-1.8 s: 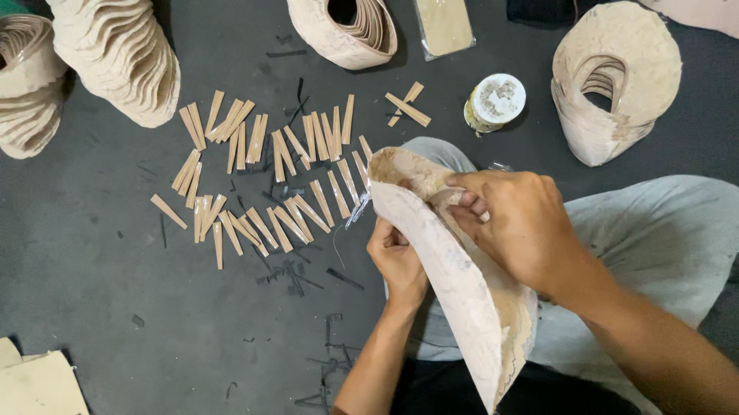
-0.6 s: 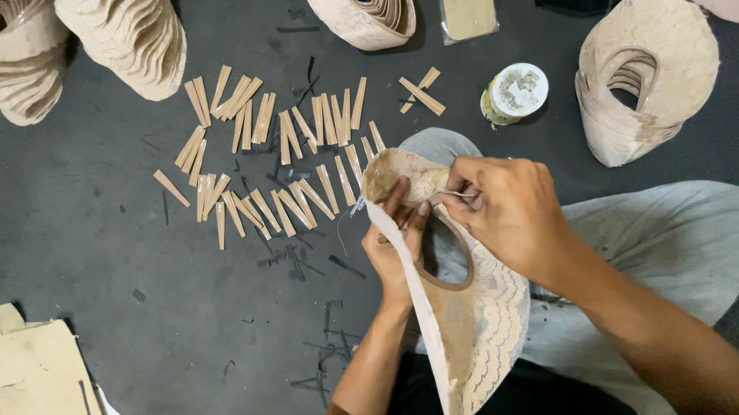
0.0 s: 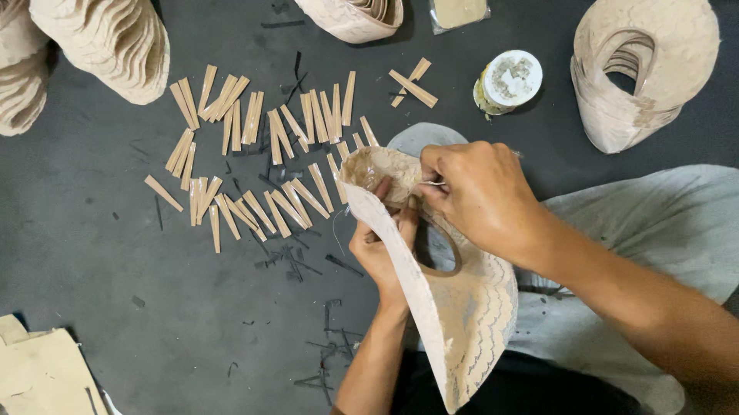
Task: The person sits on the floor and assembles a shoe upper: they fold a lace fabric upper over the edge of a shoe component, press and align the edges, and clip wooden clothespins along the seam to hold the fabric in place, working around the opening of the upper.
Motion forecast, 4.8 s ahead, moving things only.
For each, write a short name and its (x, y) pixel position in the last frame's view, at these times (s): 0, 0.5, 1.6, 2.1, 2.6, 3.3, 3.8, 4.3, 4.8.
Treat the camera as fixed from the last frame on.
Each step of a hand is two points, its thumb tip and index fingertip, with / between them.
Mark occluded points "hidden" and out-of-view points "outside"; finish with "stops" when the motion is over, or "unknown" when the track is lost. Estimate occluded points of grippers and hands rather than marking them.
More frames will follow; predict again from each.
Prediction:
beige lace shoe upper: (436, 271) (429, 270) (427, 279) (465, 291) (463, 301) (473, 300) (484, 301) (602, 253) (605, 239)
left hand: (412, 202)/(391, 183) (409, 196)/(385, 181) (411, 201)/(381, 207) (432, 212)/(385, 192) (429, 218)/(426, 231) (433, 223)/(429, 222) (448, 223)/(431, 208) (458, 208)/(452, 196) (464, 205)/(461, 201)
right hand: (417, 191)/(434, 179) (415, 189)/(431, 180) (441, 201)/(427, 127) (448, 210)/(449, 177) (460, 241)/(448, 223) (469, 246)/(450, 213) (459, 211)/(452, 128) (492, 172)/(477, 114) (505, 164)/(484, 117)

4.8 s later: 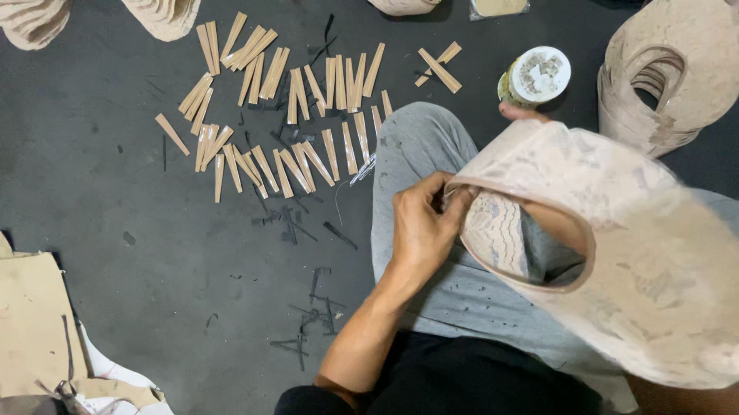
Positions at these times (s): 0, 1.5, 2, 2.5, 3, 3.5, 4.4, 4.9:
beige lace shoe upper: (600, 242) (582, 184) (576, 206) (583, 166) (564, 179) (562, 186) (549, 176) (549, 180)
left hand: (469, 191)/(466, 187) (541, 214)/(547, 211) (557, 182)/(558, 185) (513, 171)/(538, 151) (542, 185)/(551, 156) (539, 190)/(545, 165) (532, 178)/(540, 168) (540, 201)/(544, 178)
right hand: (517, 155)/(505, 107) (605, 237)/(687, 153) (622, 218)/(664, 154) (617, 198)/(617, 163) (614, 201)/(596, 172) (593, 206)/(587, 181) (575, 193)/(560, 176) (586, 207)/(576, 193)

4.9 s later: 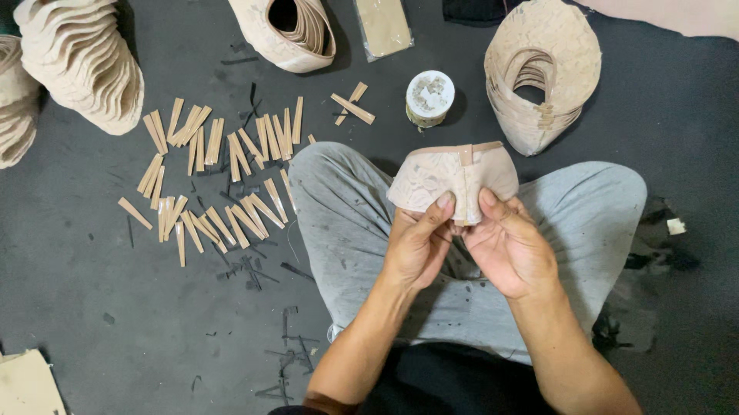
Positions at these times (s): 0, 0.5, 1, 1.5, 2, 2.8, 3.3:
beige lace shoe upper: (454, 180) (457, 184) (503, 153) (545, 138) (542, 267) (463, 279) (458, 298)
left hand: (448, 200)/(449, 179) (450, 209)/(451, 175) (412, 197)/(430, 227) (436, 198)/(445, 191) (425, 199)/(428, 191) (417, 225)/(397, 190) (431, 258)/(436, 238)
right hand: (492, 196)/(483, 185) (493, 207)/(483, 171) (532, 184)/(527, 136) (504, 230)/(493, 203) (485, 189)/(483, 170) (465, 197)/(464, 174) (454, 216)/(455, 200)

